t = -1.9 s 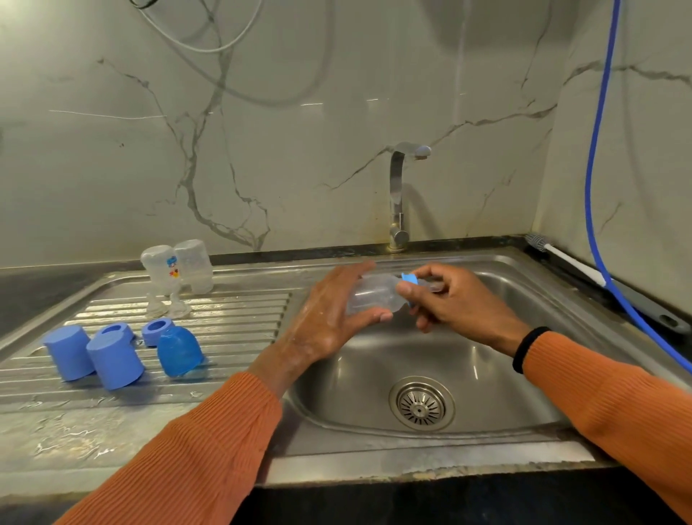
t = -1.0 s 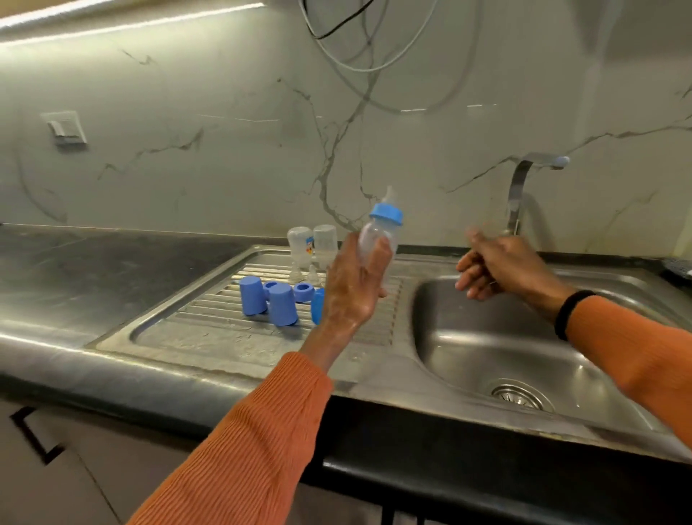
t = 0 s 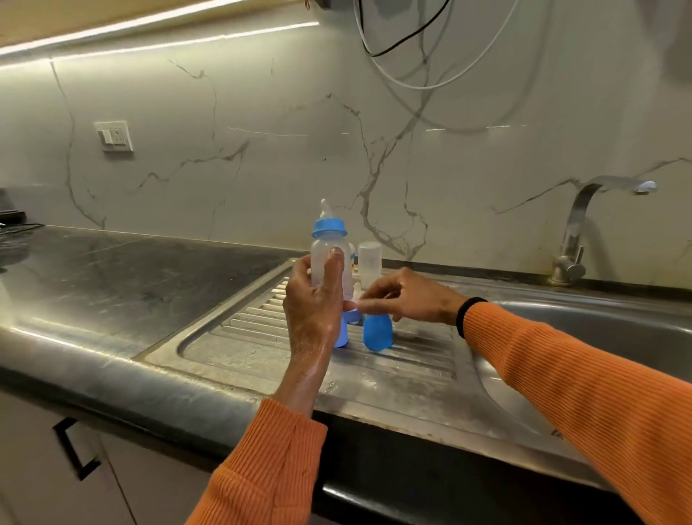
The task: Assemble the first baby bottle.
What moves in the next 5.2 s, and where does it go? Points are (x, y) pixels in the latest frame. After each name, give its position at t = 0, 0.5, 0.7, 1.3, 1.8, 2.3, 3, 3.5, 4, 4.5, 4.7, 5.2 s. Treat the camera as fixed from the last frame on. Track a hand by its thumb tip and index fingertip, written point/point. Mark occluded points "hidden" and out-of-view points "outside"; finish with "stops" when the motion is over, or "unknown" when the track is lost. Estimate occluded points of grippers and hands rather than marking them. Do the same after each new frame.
baby bottle with bright blue collar: (331, 260) (344, 261) (328, 254) (278, 252) (299, 258) (506, 274) (543, 312) (552, 313) (552, 319) (549, 327) (541, 323) (408, 293)
bright blue dome cap: (377, 330) (412, 317) (393, 322) stops
periwinkle flat-topped cap: (341, 333) (341, 333) (341, 333) (341, 333) (353, 309) (609, 277) (622, 303) (608, 307) (603, 316) (600, 320) (577, 313) (452, 272)
left hand: (332, 250)/(326, 257) (356, 251)/(330, 251) (338, 246)/(316, 246) (291, 245)/(263, 252) (316, 250)/(288, 252) (525, 260)/(500, 274) (561, 311)/(529, 293) (567, 314)/(540, 296) (577, 325)/(542, 298) (583, 324)/(547, 311) (595, 337)/(550, 310) (443, 286)/(404, 290)
right hand: (358, 304)/(360, 304) (403, 314)/(406, 297) (379, 320)/(385, 305) (354, 306)/(334, 286) (354, 312)/(358, 290) (638, 290)/(624, 292) (645, 304)/(629, 295) (639, 310)/(618, 293) (636, 322)/(612, 303) (628, 319)/(607, 308) (606, 315)/(588, 298) (464, 270)/(460, 262)

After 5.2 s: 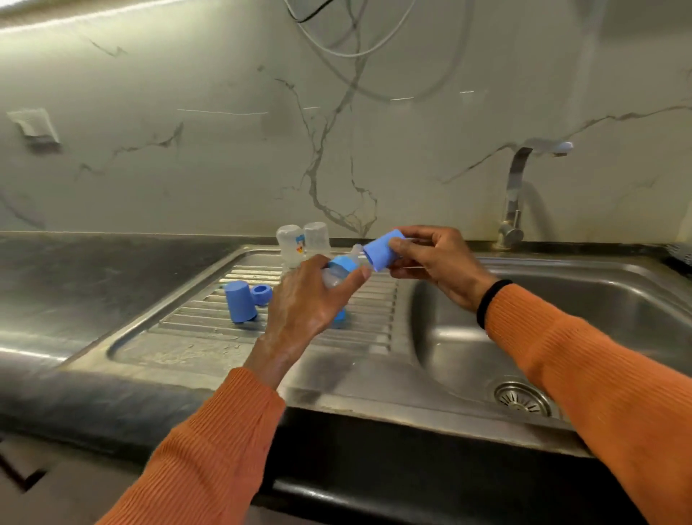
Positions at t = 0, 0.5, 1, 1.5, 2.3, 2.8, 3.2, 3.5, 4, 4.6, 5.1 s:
baby bottle with bright blue collar: (336, 274) (285, 271) (300, 267) (454, 265) (468, 290) (467, 290) (480, 299) (481, 286) (383, 249) (185, 247) (193, 247)
bright blue dome cap: (338, 317) (338, 317) (356, 275) (543, 285) (510, 281) (508, 284) (504, 256) (487, 237) (379, 194) (179, 199) (184, 213)
periwinkle flat-topped cap: (384, 249) (354, 285) stops
left hand: (367, 264)/(335, 271) (272, 230)/(278, 237) (279, 251)/(318, 250) (470, 293)/(450, 250) (491, 308)/(477, 264) (490, 308)/(477, 267) (493, 272)/(495, 286) (470, 254)/(493, 273) (375, 244)/(384, 235) (162, 243)/(166, 230) (162, 260)/(166, 254)
right hand: (392, 246)/(391, 237) (350, 296)/(331, 258) (354, 290)/(353, 255) (537, 305)/(539, 276) (519, 294)/(516, 263) (517, 293)/(509, 266) (527, 250)/(516, 250) (504, 260)/(500, 238) (401, 241)/(405, 234) (161, 235)/(193, 229) (178, 244)/(198, 230)

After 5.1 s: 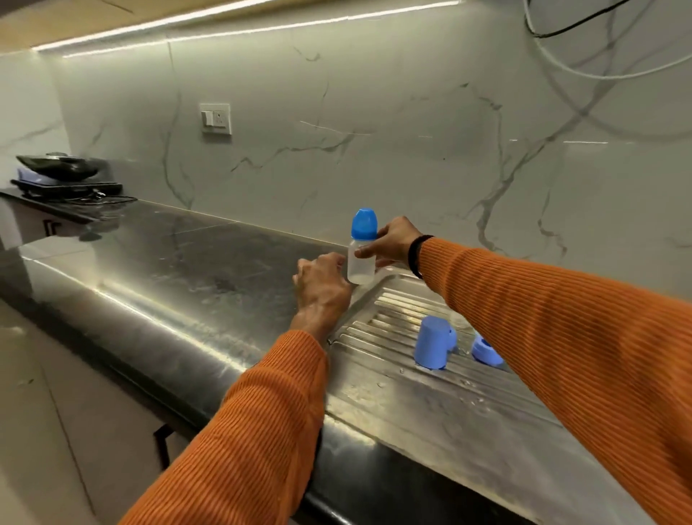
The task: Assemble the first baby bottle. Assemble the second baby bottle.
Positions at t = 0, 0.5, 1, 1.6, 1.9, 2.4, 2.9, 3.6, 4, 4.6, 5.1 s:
plain clear bottle body: (498, 286) (498, 286) (498, 286) (508, 292) (597, 286) outside outside outside outside (493, 376) (495, 379)
periwinkle screw ring: (487, 350) (487, 350) (487, 350) (487, 350) (487, 350) (487, 350) (487, 350) (487, 350) (487, 350) (487, 350) (506, 337)
left hand: (343, 270)/(344, 263) (346, 279)/(342, 275) (364, 287)/(358, 273) (421, 260)/(419, 247) (556, 280)/(557, 264) outside outside outside outside (533, 404)/(487, 361) (541, 397)/(467, 329)
right hand: (354, 255)/(369, 244) (350, 259)/(365, 248) (421, 237)/(428, 228) (505, 287)/(516, 264) (609, 282)/(620, 252) outside outside outside outside (518, 348)/(510, 325) (503, 352)/(506, 330)

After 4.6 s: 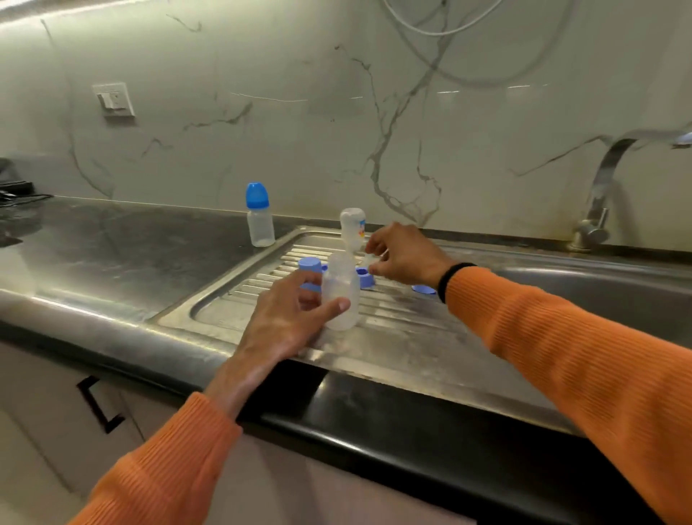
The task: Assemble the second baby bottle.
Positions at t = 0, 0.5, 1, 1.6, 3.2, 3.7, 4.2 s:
periwinkle screw ring: (364, 278) (367, 263) (517, 239) (643, 314) (379, 191) (514, 225) (588, 270)
clear silicone nipple: (365, 260) (365, 260) (365, 260) (365, 260) hidden (586, 292) hidden
left hand: (350, 300)/(329, 279) (347, 292)/(310, 257) (526, 243)/(509, 223) (546, 261)/(542, 252) (390, 176)/(369, 182) (546, 225)/(518, 221) (622, 270)/(596, 277)
right hand: (370, 269)/(368, 253) (357, 273)/(363, 257) (532, 248)/(533, 231) (622, 315)/(628, 313) (408, 220)/(414, 219) (634, 306)/(621, 306) (686, 344)/outside

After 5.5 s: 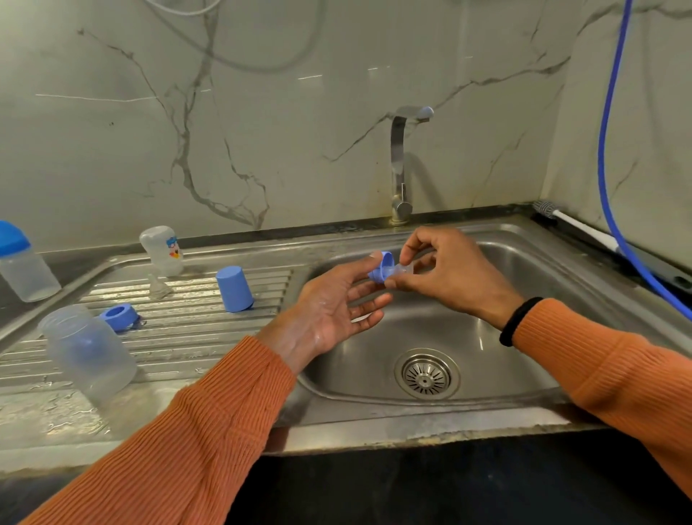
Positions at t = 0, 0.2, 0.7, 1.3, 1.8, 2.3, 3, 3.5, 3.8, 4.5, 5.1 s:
clear silicone nipple: (398, 273) (394, 273) (388, 266) (388, 267) (380, 263) (373, 259) (373, 257) (363, 258) (360, 261) (374, 254) (373, 264)
left hand: (388, 260)/(386, 272) (385, 259)/(385, 273) (381, 257)/(383, 272) (387, 259)/(387, 269) (375, 264)/(379, 266) (369, 249)/(374, 259) (377, 252)/(372, 253) (359, 250)/(359, 251) (358, 251)/(355, 251) (376, 245)/(376, 239) (364, 239)/(373, 254)
right hand: (385, 282)/(402, 262) (388, 291)/(386, 262) (383, 281)/(400, 256) (383, 283)/(394, 258) (384, 286)/(390, 244) (379, 286)/(383, 256) (383, 284)/(387, 256) (376, 287)/(377, 255) (373, 291)/(374, 258) (376, 281)/(383, 253) (382, 295)/(385, 263)

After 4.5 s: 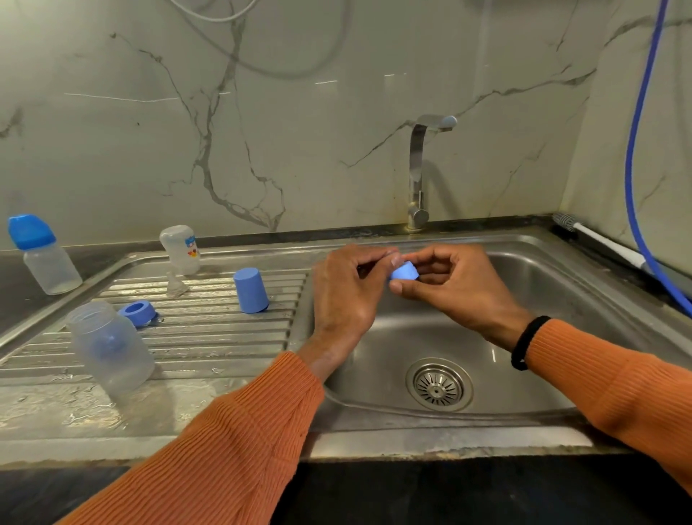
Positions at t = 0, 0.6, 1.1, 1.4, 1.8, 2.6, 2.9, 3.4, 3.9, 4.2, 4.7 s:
plain clear bottle body: (110, 347) (110, 347) (110, 347) (117, 338) (125, 325) (396, 280) (397, 279) (396, 277) (396, 277) (401, 287) (398, 279)
periwinkle screw ring: (403, 273) (405, 285) (405, 299) (402, 296) (400, 300) (436, 268) (434, 268) (430, 270) (431, 268) (437, 264) (431, 267)
clear silicone nipple: (396, 262) (393, 272) (410, 282) (416, 287) (416, 293) (455, 267) (453, 263) (448, 263) (450, 261) (456, 255) (451, 258)
left hand: (396, 253)/(396, 247) (384, 246)/(391, 262) (364, 280)/(363, 283) (188, 291)/(132, 249) (162, 327)/(101, 294) (416, 294)/(405, 262) (419, 292)/(403, 262) (420, 289)/(404, 256) (416, 276)/(404, 256) (411, 262)/(413, 272) (419, 271)/(406, 257)
right hand: (394, 289)/(402, 261) (399, 304)/(403, 271) (397, 312)/(409, 288) (398, 317)/(393, 281) (394, 317)/(396, 290) (442, 291)/(438, 259) (443, 289)/(437, 255) (438, 285)/(429, 257) (443, 288)/(432, 251) (449, 288)/(437, 247) (440, 272)/(430, 254)

